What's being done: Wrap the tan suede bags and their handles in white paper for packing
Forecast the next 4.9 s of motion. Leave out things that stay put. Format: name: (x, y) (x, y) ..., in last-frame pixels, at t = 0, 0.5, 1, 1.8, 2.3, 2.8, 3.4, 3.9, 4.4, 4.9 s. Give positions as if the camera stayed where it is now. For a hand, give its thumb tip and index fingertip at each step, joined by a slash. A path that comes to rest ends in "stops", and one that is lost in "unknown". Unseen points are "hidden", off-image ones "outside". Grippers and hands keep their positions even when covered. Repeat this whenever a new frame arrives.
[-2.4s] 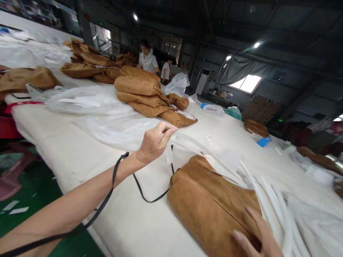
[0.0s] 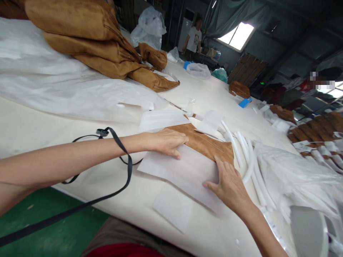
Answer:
tan suede bag: (204, 148) (204, 148) (204, 148) (198, 152) (196, 155) (197, 155) (197, 154) (194, 148) (198, 149) (198, 149)
wide white foam sheet: (185, 175) (188, 177) (188, 176) (184, 174) (186, 178) (185, 182) (202, 179) stops
white foam tube: hidden hidden hidden hidden hidden hidden hidden hidden (248, 158) (212, 187)
left hand: (179, 157)/(182, 148) (175, 162)/(182, 150) (171, 159)/(180, 150) (168, 149)/(168, 156) (166, 152)/(161, 159) (168, 163)/(164, 164) (173, 188)/(195, 163) (180, 170)/(197, 167) (179, 163)/(195, 161) (188, 167)/(196, 161)
right hand: (209, 180)/(214, 156) (212, 182)/(215, 164) (211, 182)/(214, 167) (216, 185)/(209, 180) (225, 188)/(216, 187) (220, 195)/(209, 186) (221, 189)/(208, 183) (225, 191)/(217, 178) (250, 165)/(251, 168) (257, 220)/(252, 211)

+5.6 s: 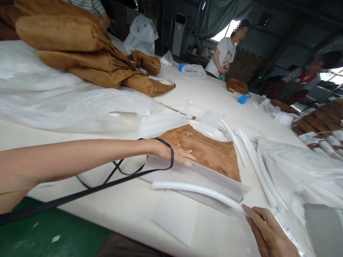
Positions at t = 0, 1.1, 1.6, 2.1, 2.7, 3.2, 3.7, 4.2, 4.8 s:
tan suede bag: (199, 153) (193, 159) (192, 161) stops
wide white foam sheet: (198, 182) (193, 196) stops
white paper band: (176, 216) (176, 216) (176, 216) (176, 216) (206, 120) (214, 110) (202, 157) (204, 164) (200, 165)
left hand: (188, 164)/(198, 163) (175, 184)/(196, 179) (186, 187)/(205, 173) (185, 185)/(205, 174) (184, 188)/(203, 174) (188, 188)/(201, 174) (192, 189)/(199, 178) (188, 174)/(192, 177) (188, 171)/(190, 177)
right hand: (247, 221)/(240, 205) (212, 195)/(197, 180) (209, 196)/(200, 182) (196, 183)/(196, 168) (213, 119)/(212, 120) (221, 112)/(218, 113) (208, 172)/(199, 161) (203, 183)/(195, 169) (188, 141)/(193, 133)

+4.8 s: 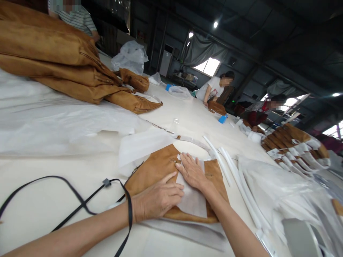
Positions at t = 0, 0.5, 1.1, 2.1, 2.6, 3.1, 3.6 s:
white paper band: (192, 191) (193, 192) (194, 189) (193, 193) (191, 198) (190, 198) (188, 192)
left hand: (178, 198)/(180, 205) (179, 209)/(180, 210) (177, 219)/(183, 208) (173, 226)/(179, 219) (177, 240)/(183, 218) (185, 205)/(179, 210) (183, 200)/(172, 206)
right hand: (177, 162)/(181, 153) (191, 167)/(187, 159) outside (199, 234)/(190, 232) (199, 210)/(203, 228) (214, 218)/(213, 208) (166, 233)/(184, 201)

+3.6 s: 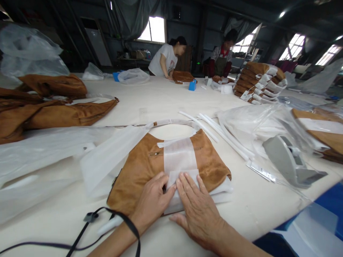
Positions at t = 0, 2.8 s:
right hand: (170, 217)/(177, 182) (306, 184)/(313, 195)

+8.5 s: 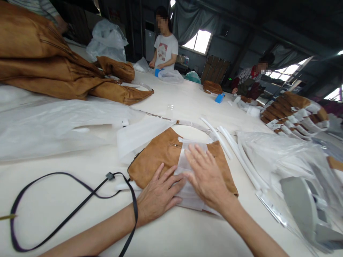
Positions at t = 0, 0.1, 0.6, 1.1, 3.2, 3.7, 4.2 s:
tan suede bag: (182, 166) (182, 166) (182, 166) (183, 168) outside outside hidden
wide white foam sheet: (206, 208) (206, 208) (206, 208) (177, 200) outside outside hidden
white paper band: (190, 173) (190, 173) (190, 173) (190, 173) outside outside hidden
left hand: (181, 199)/(185, 184) (180, 198)/(184, 186) (170, 191)/(179, 173) (146, 143)/(145, 137) unknown
right hand: (185, 171)/(185, 154) (178, 184)/(178, 164) (180, 194)/(178, 172) (224, 166)/(221, 168) outside (277, 191)/(268, 191) (181, 183)/(179, 187)

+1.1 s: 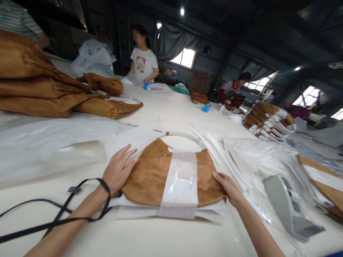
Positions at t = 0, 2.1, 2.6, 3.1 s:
tan suede bag: (174, 178) outside outside hidden
wide white foam sheet: (169, 213) (341, 175) (339, 177) hidden
white paper band: (181, 183) outside outside hidden
right hand: (213, 172)/(211, 175) outside (256, 190)/(250, 192) (172, 194)/(171, 199)

